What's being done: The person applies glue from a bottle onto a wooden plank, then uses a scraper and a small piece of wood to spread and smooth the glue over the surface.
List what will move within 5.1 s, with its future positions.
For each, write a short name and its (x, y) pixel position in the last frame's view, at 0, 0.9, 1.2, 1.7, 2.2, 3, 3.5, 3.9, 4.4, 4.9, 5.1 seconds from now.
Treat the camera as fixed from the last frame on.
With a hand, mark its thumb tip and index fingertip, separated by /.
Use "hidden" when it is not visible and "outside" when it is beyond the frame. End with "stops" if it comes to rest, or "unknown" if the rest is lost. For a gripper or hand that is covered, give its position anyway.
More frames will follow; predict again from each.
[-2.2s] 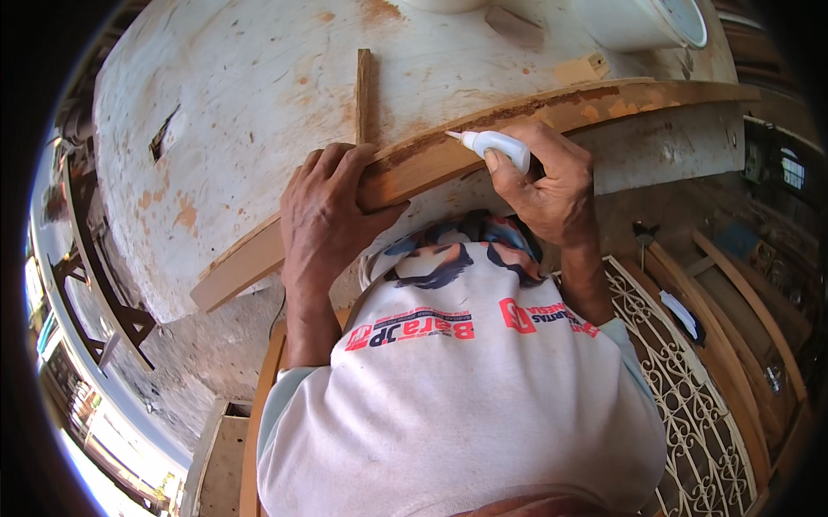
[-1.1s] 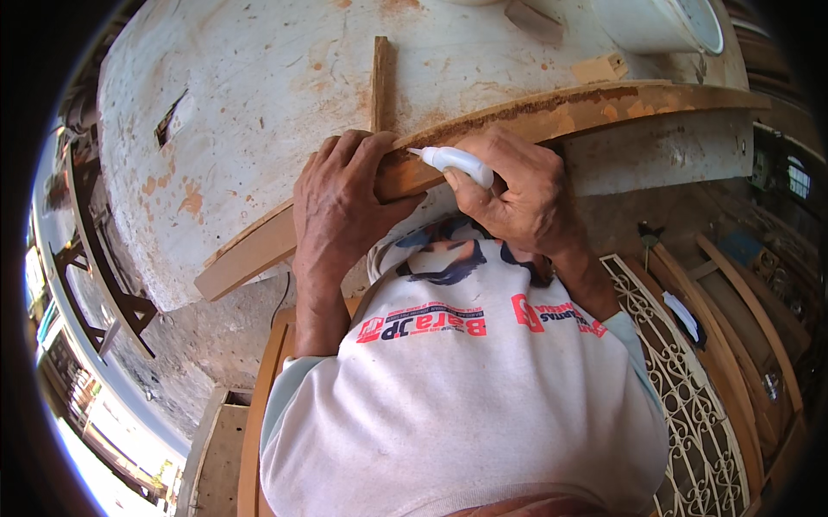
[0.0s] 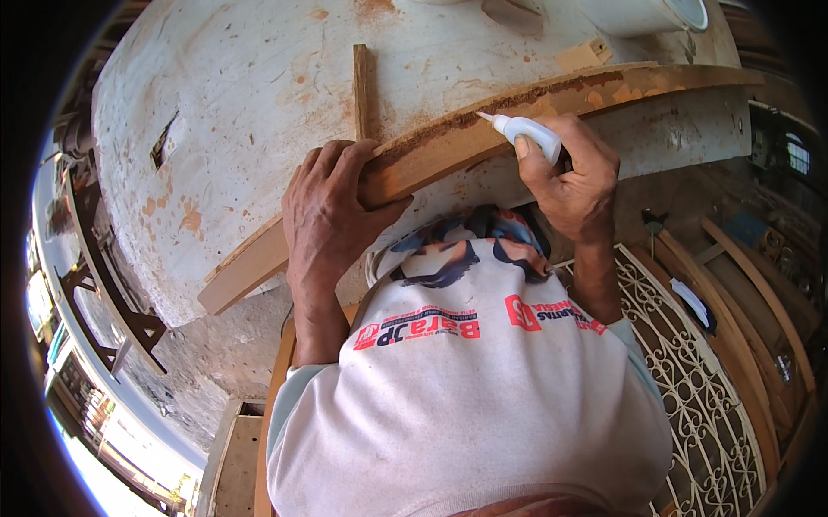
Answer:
small white glue bottle: (528, 134) (573, 123) (629, 63) (453, 29) (429, 47) (405, 38) stops
long wooden plank: (452, 145) (455, 142) (457, 141) (456, 146) (458, 147) (492, 119) (483, 137) (496, 136) (487, 130) (480, 109) (500, 115)
scraper with wooden handle: hidden (559, 177) (559, 177) (559, 177) (559, 177) (559, 177) (559, 177) (559, 177) (559, 177) (561, 165) (583, 184)
left hand: (392, 201)/(373, 146) (394, 202)/(374, 144) (370, 175)/(345, 161) (365, 175)/(346, 173) (368, 178)/(345, 174) (357, 219)/(353, 152) (354, 238)/(353, 180) (356, 246)/(359, 185) (353, 229)/(355, 167) (349, 220)/(332, 144) (411, 206)/(369, 107)
right hand: (524, 141)/(528, 126) (567, 126)/(571, 115) (625, 79)/(616, 56) (459, 34)/(469, 24) (438, 46)/(429, 37) (634, 111)/(646, 56) (632, 123)/(653, 77) (629, 131)/(655, 89) (617, 119)/(660, 91) (565, 186)/(560, 160) (589, 197)/(578, 176)

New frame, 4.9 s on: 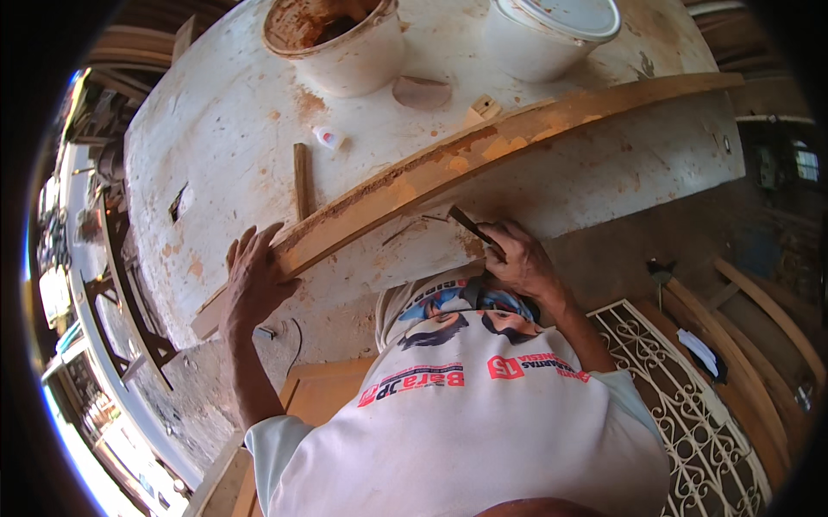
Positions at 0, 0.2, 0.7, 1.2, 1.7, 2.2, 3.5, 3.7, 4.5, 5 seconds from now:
small white glue bottle: (327, 136) (327, 136) (327, 136) (327, 136) (327, 136) (327, 136) (327, 136) (327, 136) (330, 133) (467, 112)
long wooden plank: (401, 189) (432, 180) stops
scraper with wooden handle: (481, 233) (497, 250) (455, 287) (443, 293) (456, 286) (422, 187) (202, 321) (218, 358) (247, 365) (232, 333)
small wooden block: (480, 112) (480, 112) (480, 112) (496, 121) (581, 165) (546, 204) (554, 201) stops
left hand: (293, 285)/(278, 226) (319, 278)/(270, 210) (455, 302)/(449, 255) (404, 311)/(421, 286) (449, 307)/(446, 285) (443, 195)/(438, 163) (208, 301)/(203, 283) (214, 340)/(215, 330) (244, 345)/(245, 336) (231, 312)/(229, 302)
right hand: (491, 253)/(483, 228) (508, 262)/(495, 243) (469, 299)/(464, 283) (475, 115)/(488, 98) (585, 164)/(566, 125) (544, 216)/(552, 187) (388, 141)/(387, 115) (344, 125)/(340, 107) (336, 145)/(345, 114) (357, 118)/(364, 96)

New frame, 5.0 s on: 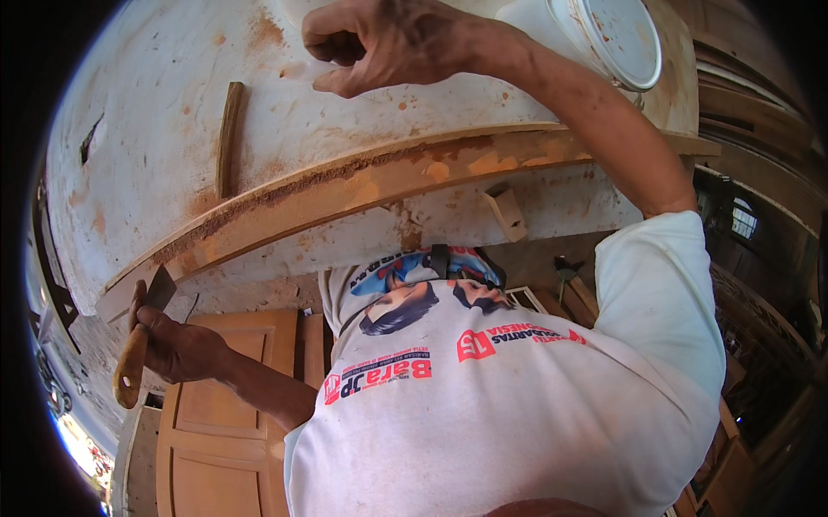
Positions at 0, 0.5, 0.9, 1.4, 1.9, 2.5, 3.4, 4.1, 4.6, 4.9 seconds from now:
small white glue bottle: (455, 101) (664, 208) (586, 210) (485, 223) (508, 205) (546, 174) (545, 174) (531, 176) (532, 175) (546, 186)
scraper with wooden handle: (142, 336) (190, 237) (349, 184) (423, 275) (487, 291) (478, 266) (477, 261) (477, 257) (471, 248) (465, 257)
left hand: (139, 312)/(135, 295) (234, 179)/(224, 160) (385, 151)/(392, 135) (440, 229)/(436, 202) (460, 255)/(489, 237) (448, 241)/(470, 222) (447, 235)/(469, 215) (444, 238)/(464, 215) (439, 246)/(464, 217) (429, 263)/(456, 237)
right hand: (328, 76)/(346, 48) (652, 221)/(669, 199) (566, 218)/(588, 201) (485, 228)/(488, 199) (501, 218)/(506, 185) (541, 181)/(538, 173) (539, 178)/(540, 172) (524, 178)/(527, 168) (528, 178)/(526, 168) (541, 195)/(539, 169)

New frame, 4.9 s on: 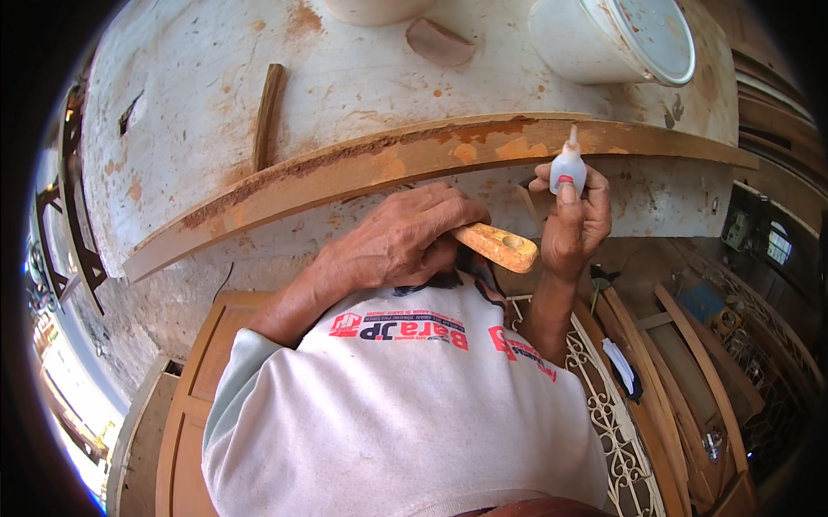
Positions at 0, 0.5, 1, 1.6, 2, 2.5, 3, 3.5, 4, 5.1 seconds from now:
small white glue bottle: (568, 169) (608, 181) (598, 172) stops
scraper with wooden handle: (488, 242) (428, 254) (490, 74) (596, 68) (598, 70) (631, 85) (632, 94) (615, 113) (589, 119) (608, 74)
small wooden block: (534, 199) (534, 199) (534, 199) (535, 200) (536, 199) (538, 197) (765, 359) (804, 338) (639, 111) (630, 109)
left hand: (452, 245)/(480, 221) (471, 274)/(467, 225) (519, 120)/(532, 95) (605, 104)/(600, 80) (606, 104)/(597, 82) (618, 115)/(614, 93) (618, 120)/(623, 96) (594, 130)/(595, 111) (577, 128)/(588, 120) (580, 101)/(571, 86)
right hand: (568, 185)/(568, 159) (590, 180)/(596, 177) (570, 203)/(589, 200) (526, 212)/(552, 196) (526, 207)/(551, 196) (525, 204)/(551, 195) (749, 367)/(778, 307) (802, 358)/(806, 299) (642, 128)/(660, 103) (620, 123)/(644, 104)

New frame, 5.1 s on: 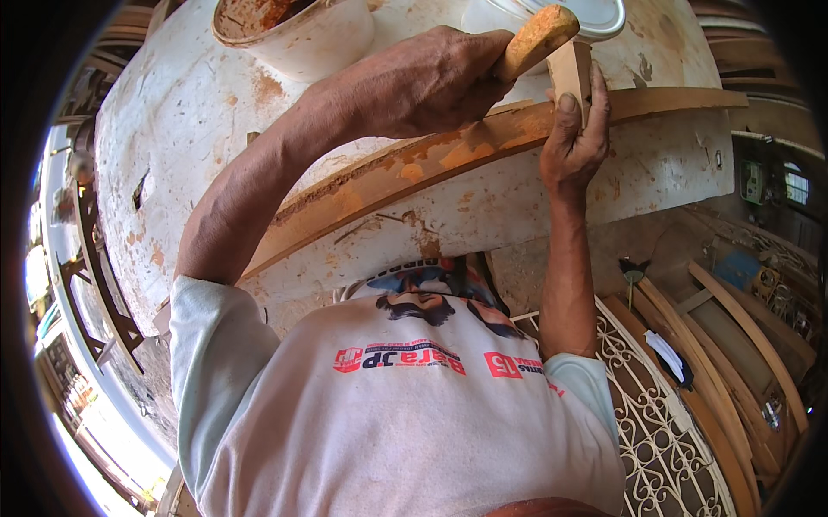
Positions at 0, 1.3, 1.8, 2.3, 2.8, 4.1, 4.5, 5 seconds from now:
scraper with wooden handle: (523, 52) (550, 80) (556, 70) (491, 98) (494, 86) (493, 96) (528, 104) (537, 95)
small wooden block: (571, 80) (673, 68) (645, 70) (690, 87) (603, 91) (592, 75) (586, 73) (585, 63)
left hand: (504, 89)/(494, 78) (511, 87)/(498, 85) (503, 93)/(501, 84) (465, 118)/(463, 107) (468, 110)/(462, 98) (491, 137)/(482, 117) (536, 131)/(543, 92) (551, 121)/(554, 82)
right hand: (566, 98)/(589, 70) (693, 110)/(683, 81) (661, 95)/(663, 46) (715, 127)/(701, 69) (601, 114)/(625, 62) (597, 90)/(604, 63) (592, 94)/(600, 71) (591, 95)/(606, 70)

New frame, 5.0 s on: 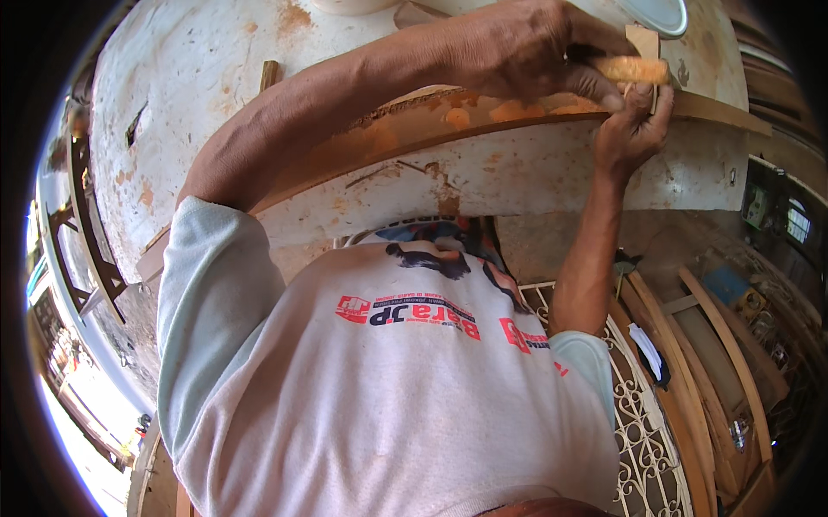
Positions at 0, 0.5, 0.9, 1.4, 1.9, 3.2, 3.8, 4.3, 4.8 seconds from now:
scraper with wooden handle: (608, 70) (579, 32) (597, 67) (459, 25) (438, 29) (492, 76) (471, 83) (422, 43) (398, 39)
small wooden block: (644, 54) (641, 69) (643, 58) (639, 68) (640, 67) (681, 83) (551, 71) (566, 52) (553, 51)
left hand: (621, 97)/(624, 63) (623, 53)/(607, 31) (593, 76)/(596, 31) (494, 27)/outside (463, 44)/(476, 19) (490, 96)/(479, 70) (466, 114)/(452, 83) (433, 75)/(424, 57) (413, 53)/(424, 49)
right hand: (647, 85)/(660, 66) (642, 82)/(654, 67) (639, 86)/(656, 70) (638, 85)/(655, 69) (639, 85)/(654, 69) (706, 127)/(671, 88) (581, 97)/(594, 54) (553, 74)/(591, 43) (537, 72)/(581, 41)

